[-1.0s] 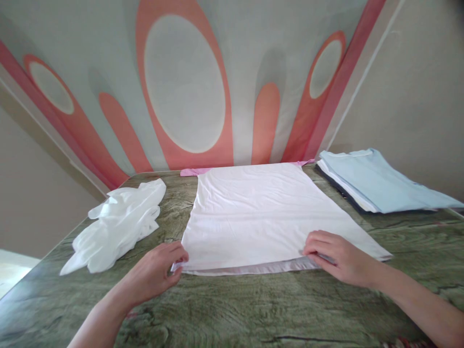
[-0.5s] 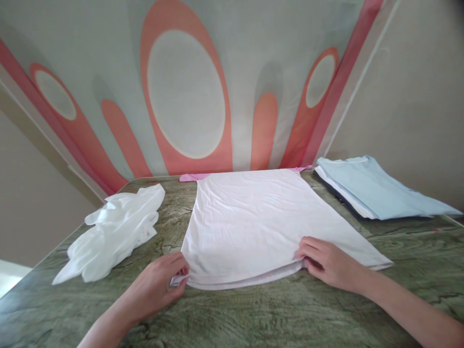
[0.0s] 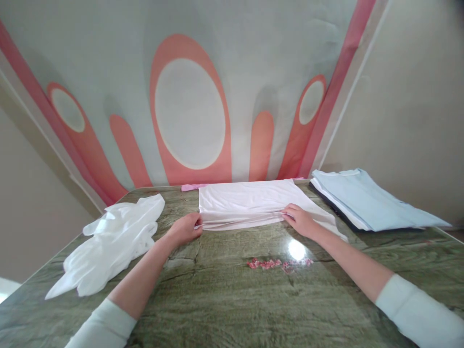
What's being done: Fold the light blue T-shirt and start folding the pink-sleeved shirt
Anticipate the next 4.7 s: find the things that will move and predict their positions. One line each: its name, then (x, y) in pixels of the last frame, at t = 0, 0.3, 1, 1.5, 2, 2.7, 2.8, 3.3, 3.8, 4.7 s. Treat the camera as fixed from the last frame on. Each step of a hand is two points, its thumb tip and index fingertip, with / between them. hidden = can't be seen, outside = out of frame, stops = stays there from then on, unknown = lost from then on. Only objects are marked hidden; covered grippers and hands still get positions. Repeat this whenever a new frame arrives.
white shirt with pink sleeves: (254, 205) (255, 207) (256, 213) (257, 214) (256, 213) stops
left hand: (200, 228)/(200, 226) (194, 235)/(196, 233) (192, 245)/(192, 247) (188, 248)/(193, 246) (191, 245)/(193, 247) (205, 248)/(207, 245) (210, 247)/(212, 246) (218, 244)/(218, 244) (215, 251)/(219, 251) (215, 250)/(219, 252)
right hand: (284, 216)/(281, 216) (291, 225)/(285, 226) (298, 240)/(287, 237) (297, 242)/(288, 239) (297, 242)/(288, 240) (296, 242)/(287, 240) (296, 242)/(287, 240) (297, 242)/(287, 239) (297, 241)/(288, 239) (339, 237)/(323, 232)

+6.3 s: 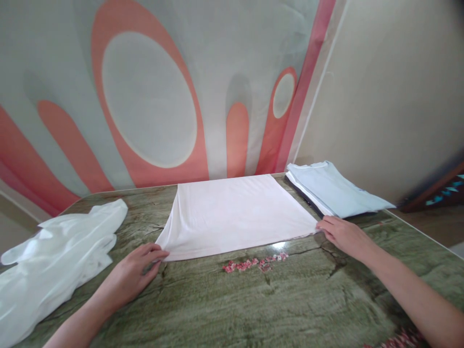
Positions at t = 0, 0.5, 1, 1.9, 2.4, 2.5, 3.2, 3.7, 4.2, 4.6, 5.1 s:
white shirt with pink sleeves: (232, 215) (235, 215) (236, 215) (234, 216) (235, 218) (236, 220) (233, 220) (232, 219) (232, 217) (235, 233) (240, 247)
left hand: (160, 264)/(168, 256) (152, 259)/(159, 257) (150, 252)/(154, 250) (145, 252)/(151, 245) (141, 257)/(151, 248) (139, 258)/(148, 249) (171, 275)/(184, 264) (192, 267)/(199, 265) (193, 261)/(199, 261) (185, 296)/(194, 300) unknown
right hand: (325, 229)/(319, 232) (320, 232)/(318, 232) (322, 232)/(315, 230) (323, 230)/(319, 231) (328, 236)/(325, 238) (331, 239)/(329, 241) unknown

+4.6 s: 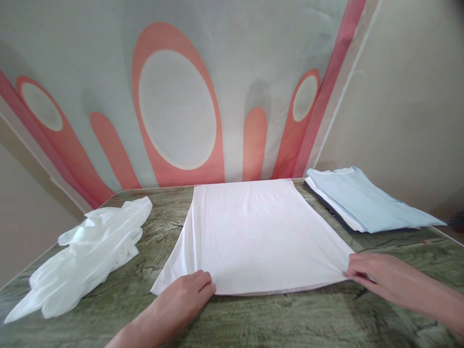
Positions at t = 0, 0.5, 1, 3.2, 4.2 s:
white shirt with pink sleeves: (251, 236) (255, 251) (252, 256) (247, 241) (243, 239)
right hand: (355, 275)/(358, 286) (384, 315)/(377, 317) (331, 275)/(326, 271) (279, 239)/(275, 219) (284, 223)/(275, 212)

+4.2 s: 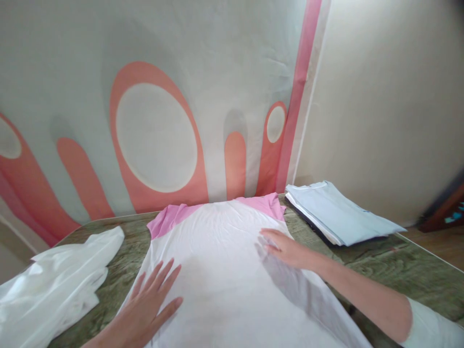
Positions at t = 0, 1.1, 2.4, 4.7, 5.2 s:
white shirt with pink sleeves: (226, 269) (219, 260) (219, 257) (225, 279) (223, 277)
left hand: (178, 304)/(182, 270) (269, 224)/(262, 213) (269, 225)/(264, 214) (234, 197)/(238, 198) (223, 181)/(228, 181)
right hand: (268, 246)/(259, 234) (298, 201)/(297, 201) (277, 199)/(277, 198) outside unknown

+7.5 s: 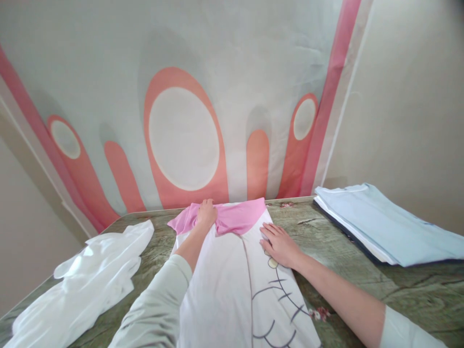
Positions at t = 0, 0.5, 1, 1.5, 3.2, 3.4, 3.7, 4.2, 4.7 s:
white shirt with pink sleeves: (231, 271) (230, 269) (235, 267) (241, 269) (229, 295) (229, 293) (230, 292) (237, 307) (232, 320)
left hand: (218, 209)/(218, 205) (232, 218)/(231, 209) (256, 213)/(258, 207) (260, 203)/(260, 203) unknown
right hand: (262, 242)/(260, 230) (262, 241)/(264, 227) (258, 217)/(262, 208) (259, 218)/(263, 208) (260, 221)/(262, 212) (253, 227)/(254, 217) unknown

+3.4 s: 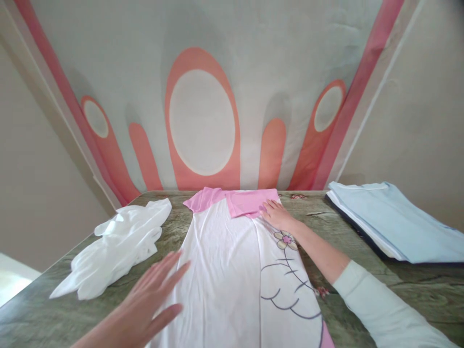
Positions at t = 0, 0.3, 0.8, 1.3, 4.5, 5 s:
white shirt with pink sleeves: (236, 266) (240, 261) (244, 275) (240, 283) hidden (276, 264)
left hand: (195, 303)/(206, 265) (302, 343)/(304, 295) outside/(301, 321) outside unknown

